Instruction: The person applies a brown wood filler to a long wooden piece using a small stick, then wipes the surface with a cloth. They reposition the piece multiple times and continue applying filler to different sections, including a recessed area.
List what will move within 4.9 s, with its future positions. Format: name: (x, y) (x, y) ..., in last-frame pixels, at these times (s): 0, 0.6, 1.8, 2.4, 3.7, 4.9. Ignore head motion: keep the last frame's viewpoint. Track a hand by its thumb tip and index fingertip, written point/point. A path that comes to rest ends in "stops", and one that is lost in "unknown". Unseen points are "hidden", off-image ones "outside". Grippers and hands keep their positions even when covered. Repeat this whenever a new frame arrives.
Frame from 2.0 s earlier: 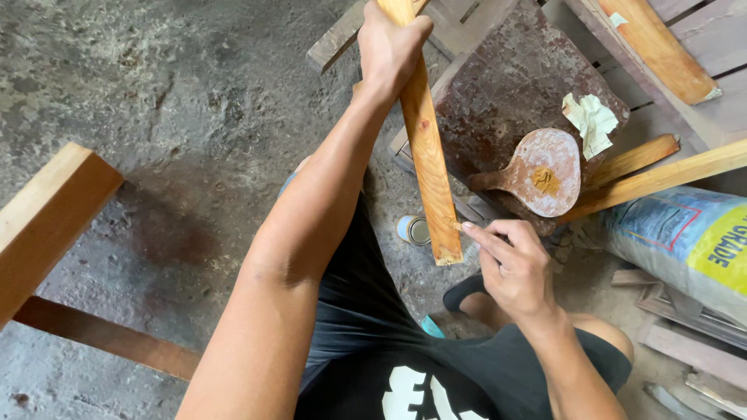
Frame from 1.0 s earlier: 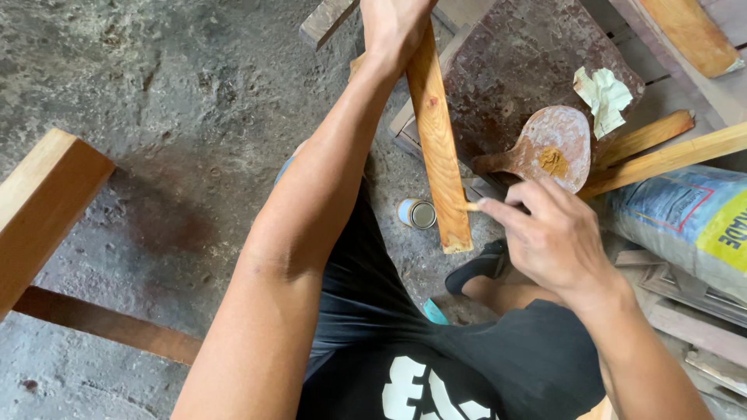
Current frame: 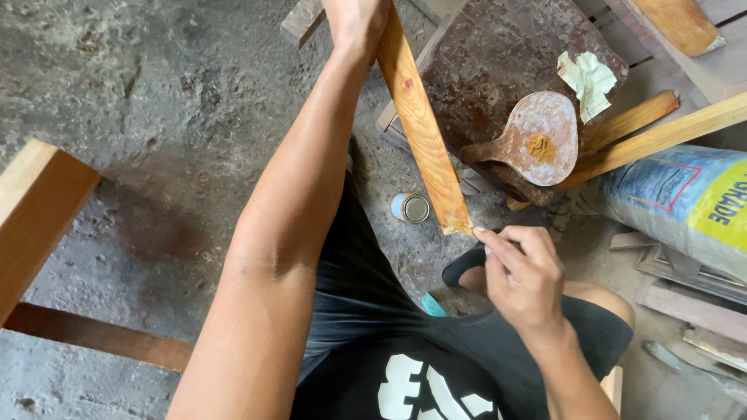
long wooden chair leg: (414, 107) (418, 107) outside outside outside outside
small applicator stick: (470, 231) (479, 229) (583, 175) (574, 140) (682, 284) (704, 236)
short curved wooden rail: (630, 121) (630, 121) (630, 121) (630, 121) (556, 186) (707, 159)
left hand: outside outside outside (412, 8)/outside (617, 154)/(600, 146) (727, 172)/(741, 147)
right hand: (494, 248)/(484, 227) (498, 253)/(490, 233) (575, 196)/(578, 178) (585, 158)/(587, 145) (682, 301)/(682, 293) (691, 254)/(700, 247)

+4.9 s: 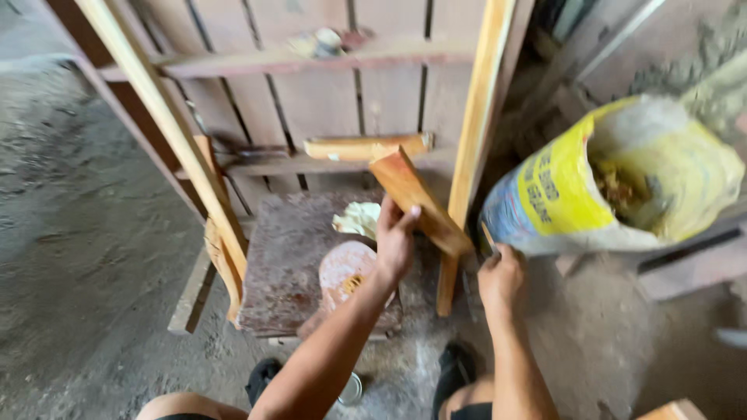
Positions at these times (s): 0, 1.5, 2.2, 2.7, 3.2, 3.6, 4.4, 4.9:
small applicator stick: (489, 238) (378, 255) (375, 286) (366, 277) (344, 282) (314, 305) (316, 324) (301, 332)
short curved wooden rail: (420, 204) (253, 334) (289, 313) (298, 305) (280, 329) (265, 336) (261, 331) (261, 338)
left hand: (415, 212)/(409, 194) (267, 333)/(285, 295) (305, 337)/(295, 298) (311, 328)/(294, 306) (310, 334)/(299, 298) (304, 341)/(300, 303) (298, 341)/(297, 300) (294, 346)/(294, 306)
right hand: (494, 256)/(496, 246) (394, 268)/(389, 257) (391, 291)/(378, 281) (378, 290)/(368, 282) (359, 292)/(348, 283) (338, 317)/(318, 302) (340, 350)/(321, 324) (329, 342)/(306, 326)

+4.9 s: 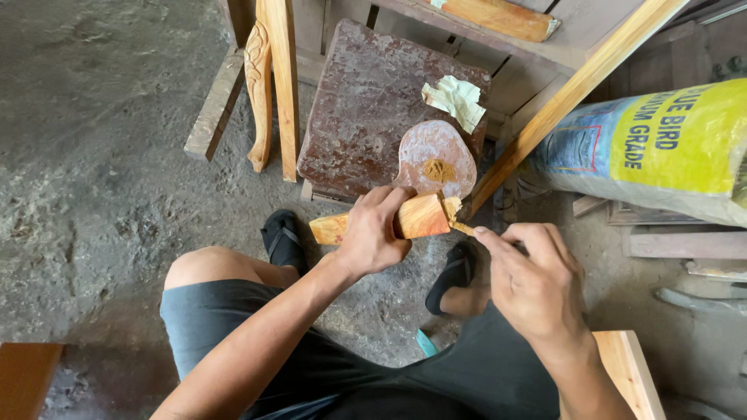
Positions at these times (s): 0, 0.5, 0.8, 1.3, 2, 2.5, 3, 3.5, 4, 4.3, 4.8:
small applicator stick: (465, 229) (478, 218) (466, 227) (486, 232) (483, 219) (468, 183) (449, 172) (469, 160) (451, 155) (464, 165) (457, 172)
short curved wooden rail: (385, 222) (387, 223) (386, 221) (412, 236) (409, 262) (360, 206) (372, 191) (382, 203) (391, 210) (393, 211) (398, 213)
left hand: (401, 236)/(412, 194) (403, 238)/(415, 197) (401, 238)/(415, 197) (429, 255)/(429, 201) (437, 252)/(452, 236) (372, 159)/(368, 147) (397, 159)/(385, 156) (413, 170)/(403, 169) (428, 181)/(419, 177) (431, 184)/(423, 178) (434, 192)/(427, 182)
right hand: (499, 246)/(481, 223) (506, 244)/(488, 219) (492, 259)/(477, 230) (508, 254)/(504, 235) (500, 239)/(498, 221) (482, 198)/(474, 185) (458, 190)/(451, 174) (486, 181)/(479, 166) (471, 173)/(458, 152) (489, 188)/(475, 166) (489, 200)/(471, 174)

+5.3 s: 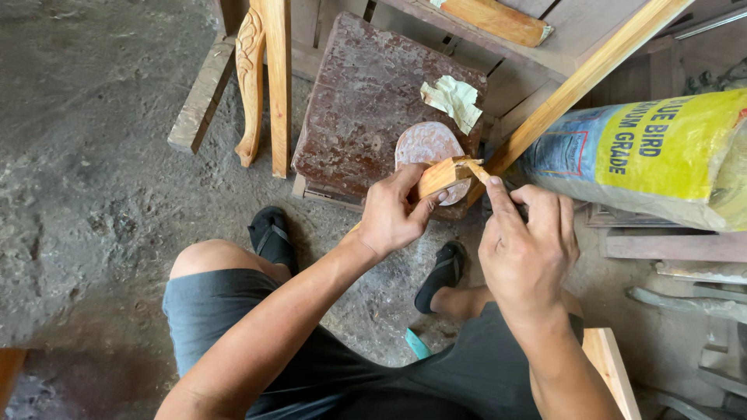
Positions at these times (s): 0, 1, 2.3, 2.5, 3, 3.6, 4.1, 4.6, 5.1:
small applicator stick: (479, 173) (439, 169) (453, 156) (455, 160) (460, 171) (476, 174) (487, 183) (478, 175) (476, 183)
short curved wooden rail: (420, 196) (383, 181) (399, 195) (399, 196) (403, 195) (412, 187) (414, 188) stops
left hand: (441, 195)/(431, 173) (412, 153)/(399, 150) (430, 181)/(424, 172) (431, 181)/(426, 171) (433, 185)/(428, 173) (437, 189)/(430, 168) (438, 196)/(431, 173) (439, 196)/(432, 182) (440, 201)/(436, 182)
right hand: (505, 207)/(490, 178) (448, 185)/(442, 171) (477, 177)/(456, 156) (488, 181)/(466, 162) (491, 188)/(477, 170) (498, 193)/(496, 178) (512, 199)/(511, 183) (494, 202)/(488, 177) (500, 198)/(486, 181)

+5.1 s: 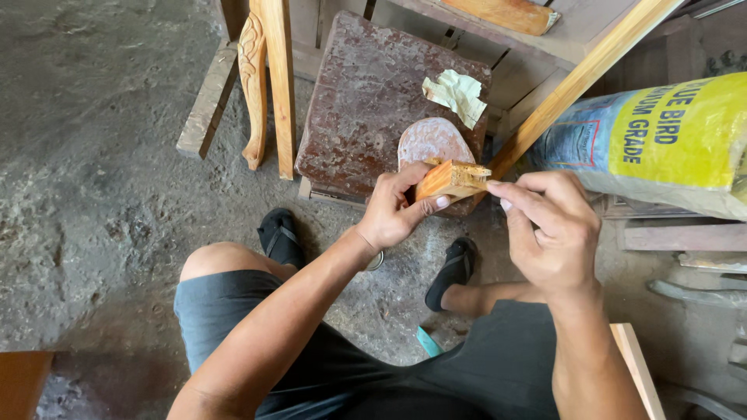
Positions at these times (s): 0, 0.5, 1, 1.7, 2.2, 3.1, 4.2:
small applicator stick: (481, 183) (475, 190) (445, 209) (465, 204) (479, 201) (500, 132) (504, 116)
short curved wooden rail: (423, 194) (412, 206) (379, 162) (400, 139) (392, 137) (432, 22) outside
left hand: (445, 201)/(441, 182) (436, 181)/(436, 169) (327, 78)/(348, 81) (395, 148)/(418, 155) (370, 126)/(419, 138) (407, 68)/(411, 24) (477, 3)/outside
right hand: (506, 198)/(491, 181) (505, 197)/(495, 184) (426, 233)/(424, 224) (432, 224)/(451, 217) (475, 227)/(484, 212) (511, 148)/(513, 140) (512, 127)/(514, 121)

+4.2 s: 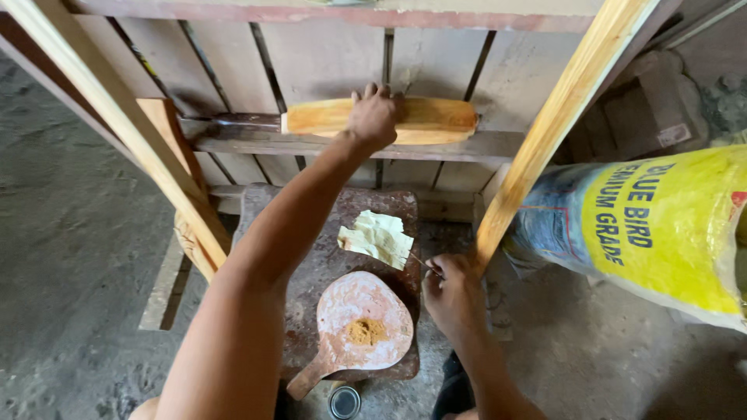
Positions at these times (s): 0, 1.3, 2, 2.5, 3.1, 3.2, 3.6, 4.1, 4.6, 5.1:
small applicator stick: (421, 260) (430, 250) (423, 228) (442, 210) (504, 264) (519, 248) (563, 239) (578, 258) (533, 276) (476, 326)
short curved wooden rail: (379, 118) (377, 100) hidden hidden hidden hidden hidden hidden hidden hidden
long wooden chair leg with mortise: (557, 111) (557, 111) (557, 111) (557, 111) (557, 111) (557, 111) (531, 116) (502, 134) (369, 198) (278, 329)
left hand: (384, 125)/(397, 106) (366, 113)/(395, 79) outside outside (475, 168)/(467, 139) (483, 188)/(472, 158) (529, 198)/(491, 171) (520, 167)/(514, 160) (264, 154)/(317, 142) (139, 319)/(197, 286)
right hand: (432, 272)/(434, 264) (439, 263)/(440, 254) (432, 238)/(435, 232) (447, 221)/(451, 227) (509, 263)/(506, 257) (523, 253)/(518, 243) (551, 265)/(550, 246) (570, 284)/(570, 264) (542, 293)/(537, 295) (487, 344)/(489, 346)

